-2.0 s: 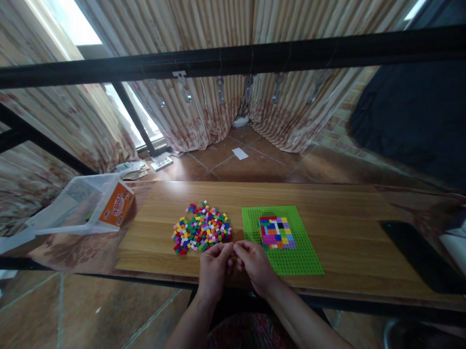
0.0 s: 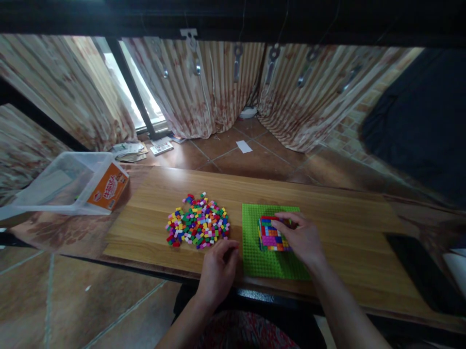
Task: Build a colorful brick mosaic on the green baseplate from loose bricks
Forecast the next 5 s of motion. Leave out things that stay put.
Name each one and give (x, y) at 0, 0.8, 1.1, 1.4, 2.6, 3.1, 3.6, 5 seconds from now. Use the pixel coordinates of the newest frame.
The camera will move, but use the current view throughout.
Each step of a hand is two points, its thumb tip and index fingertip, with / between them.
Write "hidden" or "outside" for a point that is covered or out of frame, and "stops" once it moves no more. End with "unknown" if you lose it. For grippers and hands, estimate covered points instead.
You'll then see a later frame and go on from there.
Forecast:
small orange brick: hidden (254, 252) (268, 254) (280, 224) (274, 217) hidden hidden hidden
left hand: (237, 250)/(242, 247) (258, 256)/(256, 255) (271, 260)/(272, 259) (264, 251)/(266, 246) (249, 254)/(251, 253) (219, 263)/(221, 260) (207, 264)/(211, 262) (206, 262)/(211, 262)
right hand: (273, 220)/(275, 217) (267, 258)/(260, 253) (271, 258)/(266, 258) (285, 226)/(280, 228) (274, 218)/(271, 217) (281, 219)/(278, 214) (220, 257)/(216, 258) (214, 225)/(211, 227)

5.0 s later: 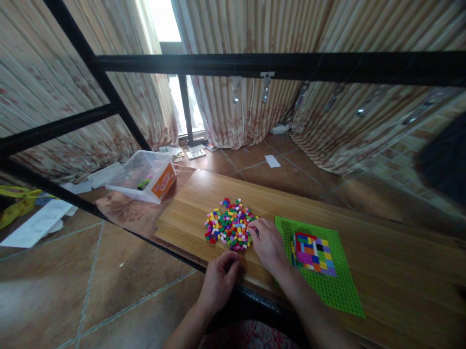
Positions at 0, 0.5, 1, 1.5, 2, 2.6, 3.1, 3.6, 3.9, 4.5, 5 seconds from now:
small toy brick: (249, 229) (316, 245) (313, 238) (317, 236) (312, 235) hidden hidden hidden hidden hidden hidden
small red brick: hidden hidden hidden hidden hidden hidden (246, 223) (267, 230) (320, 241) (316, 237) (316, 235)
right hand: (250, 228)/(246, 230) (317, 249)/(312, 248) (315, 241)/(309, 242) (319, 237)/(318, 236) (315, 237)/(312, 235) (279, 237)/(273, 234) (247, 224)/(242, 221) (271, 234)/(264, 232) (325, 244)/(316, 240) (320, 238)/(313, 234) (318, 238)/(315, 235)

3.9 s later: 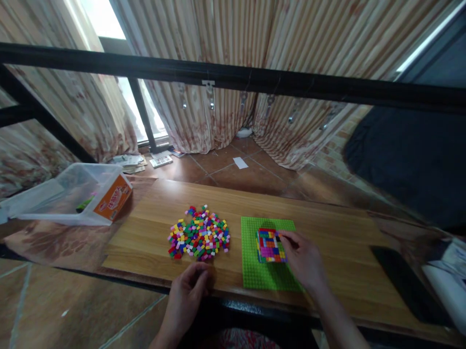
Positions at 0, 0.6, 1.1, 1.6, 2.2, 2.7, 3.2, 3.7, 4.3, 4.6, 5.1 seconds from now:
small red brick: hidden hidden hidden hidden hidden hidden (211, 239) (262, 245) (276, 234) stops
right hand: (282, 237)/(276, 234) (279, 233)/(274, 229) (277, 232)/(276, 229) (277, 229)/(277, 227) (276, 230)/(274, 232) (222, 238)/(221, 239) (211, 238)/(212, 241) (263, 248)/(261, 246) (278, 236)/(274, 233) (281, 237)/(278, 234) (277, 233)/(277, 231)

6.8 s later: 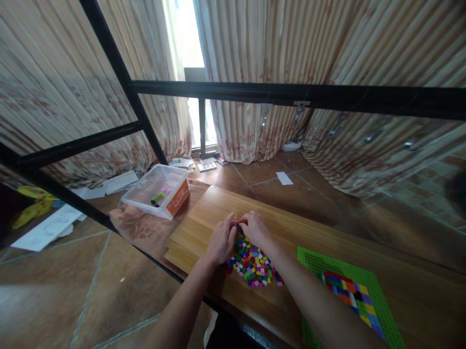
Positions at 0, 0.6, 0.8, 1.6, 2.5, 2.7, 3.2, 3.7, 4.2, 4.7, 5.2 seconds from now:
red brick: (241, 222) (258, 231) (272, 245) (347, 338) (363, 280) (360, 280) stops
red brick: hidden hidden hidden hidden hidden hidden hidden hidden (350, 314) (375, 327) (358, 284)
left hand: (236, 229)/(237, 215) (235, 231)/(238, 220) (263, 248)/(266, 242) (357, 348)/(332, 336) (339, 325)/(325, 321) (332, 317)/(321, 316) (326, 317)/(319, 320) (328, 317)/(321, 319) (360, 321)/(342, 312) (384, 336)/(362, 325) (347, 319)/(325, 272)
right hand: (241, 223)/(239, 225) (258, 230)/(254, 232) (275, 249)/(267, 244) (350, 343)/(338, 344) (367, 279)/(352, 281) (364, 280)/(350, 283) (360, 278)/(351, 288) (357, 278)/(350, 288) (388, 329)/(372, 317) (392, 336)/(378, 326) (365, 289)/(353, 285)

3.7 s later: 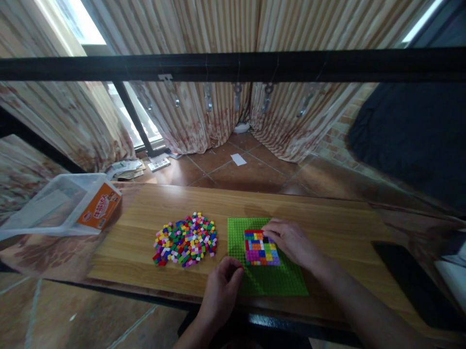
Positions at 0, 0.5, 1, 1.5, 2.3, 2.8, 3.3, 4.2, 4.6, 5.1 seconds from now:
red brick: hidden (249, 261) (265, 263) (265, 234) (264, 232) (266, 232) hidden hidden hidden hidden
red brick: hidden hidden hidden hidden hidden hidden hidden (157, 258) (221, 291) (269, 268)
left hand: (244, 269)/(242, 273) (251, 264)/(248, 262) (266, 268)/(260, 265) (259, 265)/(245, 234) (249, 263)/(248, 232) (246, 263)/(248, 233) (194, 274)/(198, 264) (160, 267)/(164, 265) (218, 295)/(221, 294) (254, 285)/(253, 272)
right hand: (264, 231)/(262, 240) (271, 261)/(265, 257) (274, 264)/(269, 261) (268, 237)/(263, 237) (263, 234)/(264, 231) (272, 234)/(271, 229) (285, 264)/(285, 258) (285, 265)/(285, 259) (264, 286)/(258, 274) (271, 271)/(267, 270)

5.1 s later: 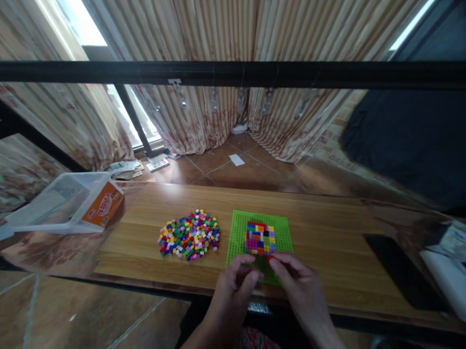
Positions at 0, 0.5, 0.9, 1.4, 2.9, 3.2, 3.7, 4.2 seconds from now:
red brick: (270, 258) (266, 230) (264, 228) (267, 225) hidden hidden hidden hidden
left hand: (257, 272)/(255, 262) (241, 260)/(243, 254) (240, 261)/(243, 255) (240, 263)/(243, 257) (160, 262)/(158, 257) (167, 254)/(165, 252) (165, 259)/(164, 259) (169, 254)/(165, 255)
right hand: (272, 260)/(268, 260) (266, 231)/(268, 238) (264, 230)/(268, 236) (267, 226)/(269, 222) (281, 234)/(277, 232) (279, 234)/(276, 232) stops

